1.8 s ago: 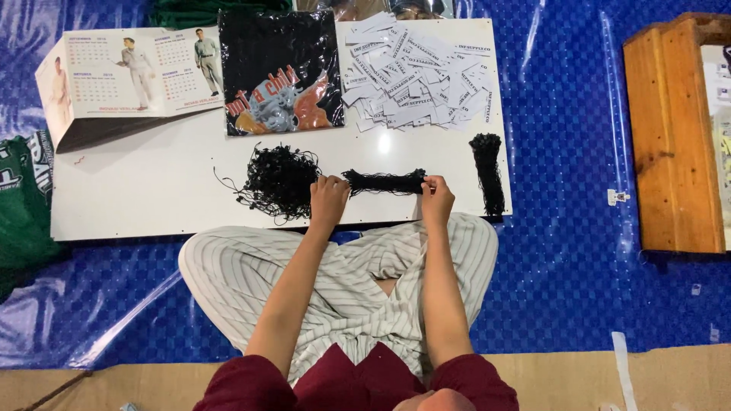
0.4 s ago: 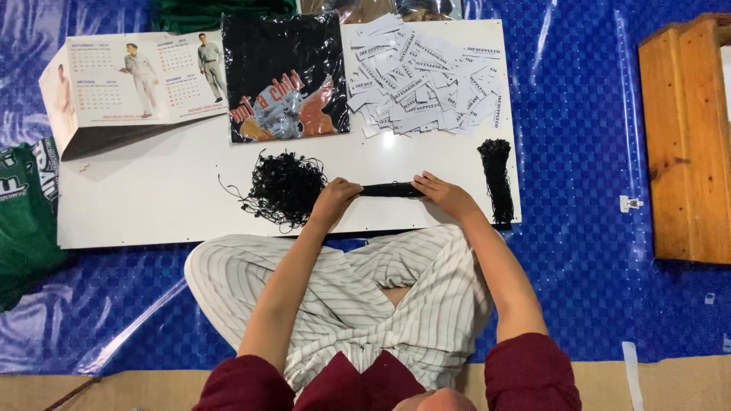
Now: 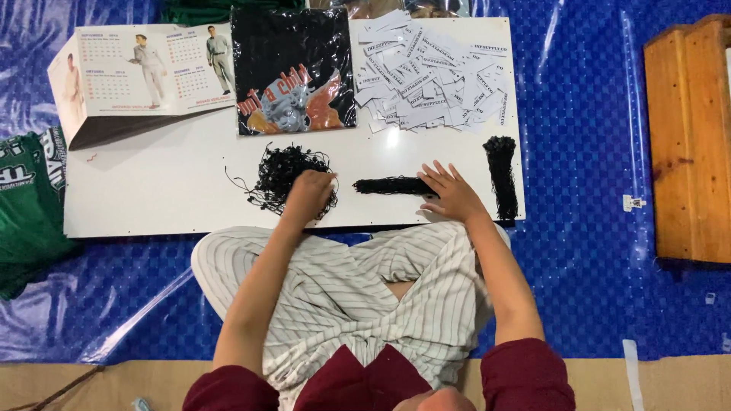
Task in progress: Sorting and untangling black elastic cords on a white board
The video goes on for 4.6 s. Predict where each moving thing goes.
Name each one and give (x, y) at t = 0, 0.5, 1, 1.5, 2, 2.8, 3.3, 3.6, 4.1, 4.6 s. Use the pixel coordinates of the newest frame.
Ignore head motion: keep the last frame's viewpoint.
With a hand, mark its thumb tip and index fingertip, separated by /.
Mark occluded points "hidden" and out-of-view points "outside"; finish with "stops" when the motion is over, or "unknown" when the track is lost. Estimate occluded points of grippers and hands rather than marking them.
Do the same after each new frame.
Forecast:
black elastic cord: hidden hidden hidden hidden hidden (337, 218) (341, 212) (354, 201) (392, 196) (395, 188)
left hand: (335, 184)/(338, 175) (317, 216)/(314, 212) (317, 218)/(318, 216) (317, 213)/(318, 212) (315, 218)/(315, 214) (339, 220)/(340, 217) (333, 214)/(335, 209) (315, 201)/(317, 199) (356, 196)/(352, 195) (357, 189)/(354, 186)
right hand: (418, 209)/(418, 174) (438, 192)/(445, 168) (431, 201)/(435, 181) (415, 205)/(416, 188) (410, 211)/(409, 194) (342, 220)/(340, 212) (352, 213)/(350, 212) (393, 204)/(392, 203) (433, 190)/(433, 188) (435, 188)/(438, 183)

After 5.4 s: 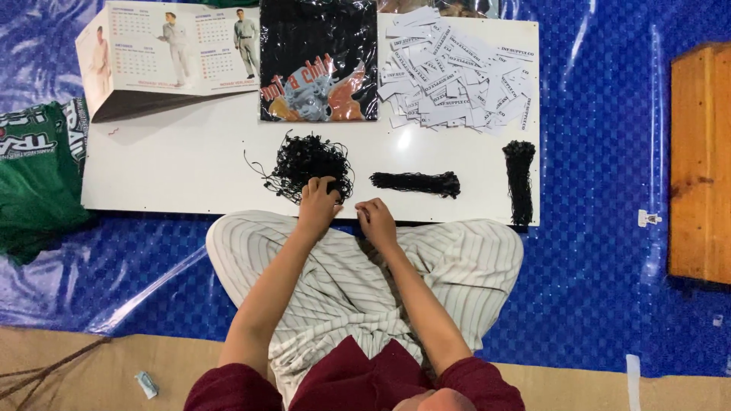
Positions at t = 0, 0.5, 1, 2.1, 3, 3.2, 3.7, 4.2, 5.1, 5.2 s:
black elastic cord: hidden (340, 198) (354, 200) (409, 191) hidden hidden hidden hidden hidden hidden
left hand: (340, 208)/(336, 199) (340, 199)/(337, 197) (351, 207)/(351, 186) (373, 192)/(371, 187) (319, 173)/(314, 167) (293, 157)/(295, 152) (301, 169)/(296, 160) (317, 164)/(307, 162) (349, 181)/(348, 180) (360, 189)/(359, 189)
right hand: (360, 211)/(357, 207) (340, 205)/(343, 196) (362, 209)/(361, 205) (454, 195)/(450, 188) (465, 183)/(467, 180) (464, 183)/(466, 179) (459, 186)/(460, 180) (458, 185)/(459, 179) (428, 191)/(425, 184) (397, 195)/(396, 186)

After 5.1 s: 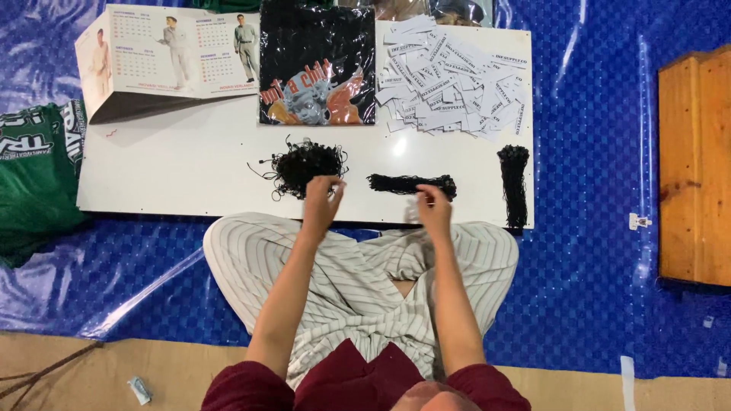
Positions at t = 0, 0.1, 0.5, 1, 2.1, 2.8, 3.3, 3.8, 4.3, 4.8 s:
tangled pile of black cords: (307, 169) (307, 169) (307, 169) (314, 180) (299, 177) (294, 170) (290, 165) stops
black elastic cord: hidden hidden (351, 197) (354, 199) (319, 191) (344, 203) (344, 203) (358, 210) (368, 214) (372, 203)
left hand: (343, 184)/(342, 183) (354, 192)/(352, 192) (356, 201)/(355, 194) (325, 178)/(324, 182) (270, 163)/(271, 159) (318, 199)/(321, 196) (301, 186)/(297, 187) (310, 187)/(303, 177) (356, 205)/(352, 202) (343, 197)/(341, 195)
right hand: (421, 194)/(418, 187) (390, 198)/(389, 189) (355, 196)/(356, 190) (370, 210)/(371, 209) (331, 201)/(329, 196) (365, 210)/(368, 210) (383, 211)/(384, 209) (404, 208)/(404, 208) (414, 213)/(415, 211) (418, 213)/(418, 211)

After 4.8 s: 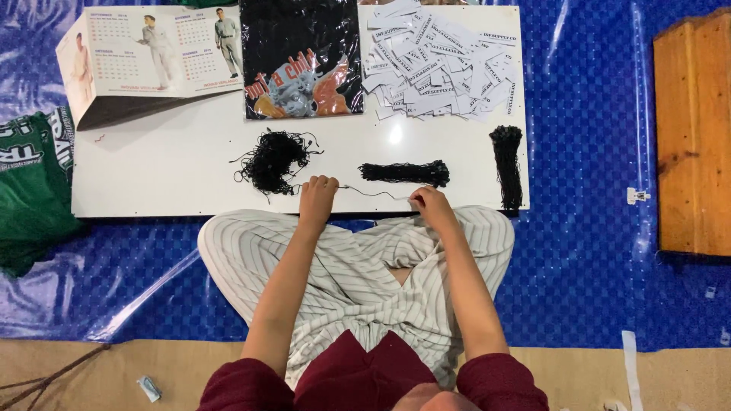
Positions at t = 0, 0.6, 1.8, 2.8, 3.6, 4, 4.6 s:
black elastic cord: hidden hidden hidden (322, 169) (374, 203) (393, 184) (403, 171)
left hand: (336, 189)/(334, 187) (349, 188)/(351, 184) (322, 149)/(317, 142) (344, 198)/(344, 196) (366, 207)/(365, 205) (355, 185)/(353, 185) (368, 171)/(363, 170)
right hand: (412, 201)/(412, 198) (417, 202)/(412, 200) (442, 174)/(441, 168) (394, 188)/(392, 182) (384, 197)/(383, 198) (440, 174)/(439, 175) (439, 169)/(442, 169)

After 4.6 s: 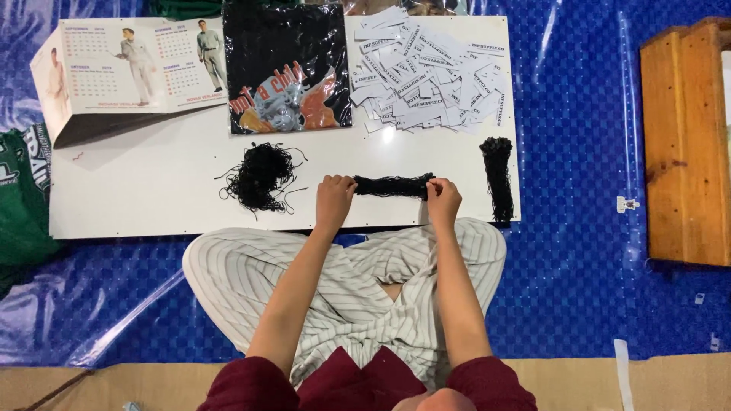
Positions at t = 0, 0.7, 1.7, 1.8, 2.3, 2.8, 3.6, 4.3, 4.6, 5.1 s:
black elastic cord: hidden hidden hidden (228, 174) (291, 188) (321, 210) (373, 225) (397, 186) (397, 184) hidden
left hand: (356, 185)/(351, 184) (264, 205)/(265, 203) (238, 175)/(239, 172) (211, 176)/(212, 176) (288, 181)/(287, 177) (315, 194)/(315, 194) (366, 232)/(366, 202) (356, 190)/(362, 189) (358, 186)/(362, 179) (350, 184)/(350, 178)
right hand: (428, 183)/(431, 182) (425, 182)/(428, 179) (407, 191)/(406, 187) (399, 196)/(396, 190) (321, 216)/(322, 204) (330, 217)/(327, 212) (381, 220)/(382, 215) (433, 182)/(435, 181) stops

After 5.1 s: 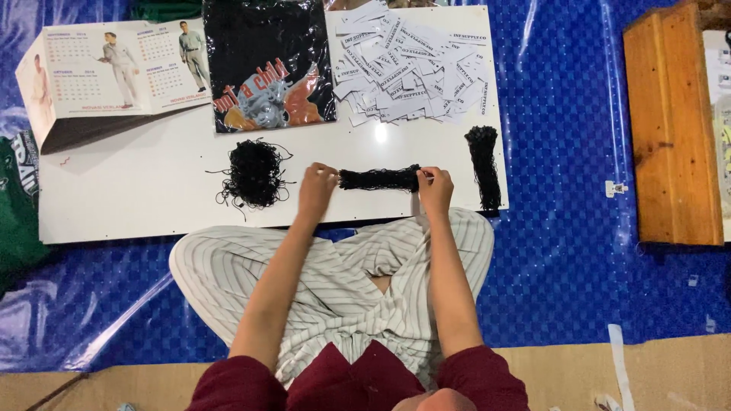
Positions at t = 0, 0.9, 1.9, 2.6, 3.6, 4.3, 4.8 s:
tangled pile of black cords: (255, 174) (263, 165) (268, 164) (261, 166) stops
black elastic cord: hidden hidden hidden hidden (343, 202) (383, 178) (381, 176)
left hand: (336, 179)/(335, 173) (262, 169)/(261, 165) (238, 161)/(247, 161) (298, 194)/(297, 185) (333, 204)/(335, 200) (345, 182)/(348, 180) (337, 175)/(338, 172)
right hand: (420, 171)/(423, 171) (419, 173)/(419, 170) (416, 176)/(415, 172) (413, 179)/(411, 174) (368, 201)/(366, 199) (425, 175)/(427, 174) (420, 175)/(426, 172)

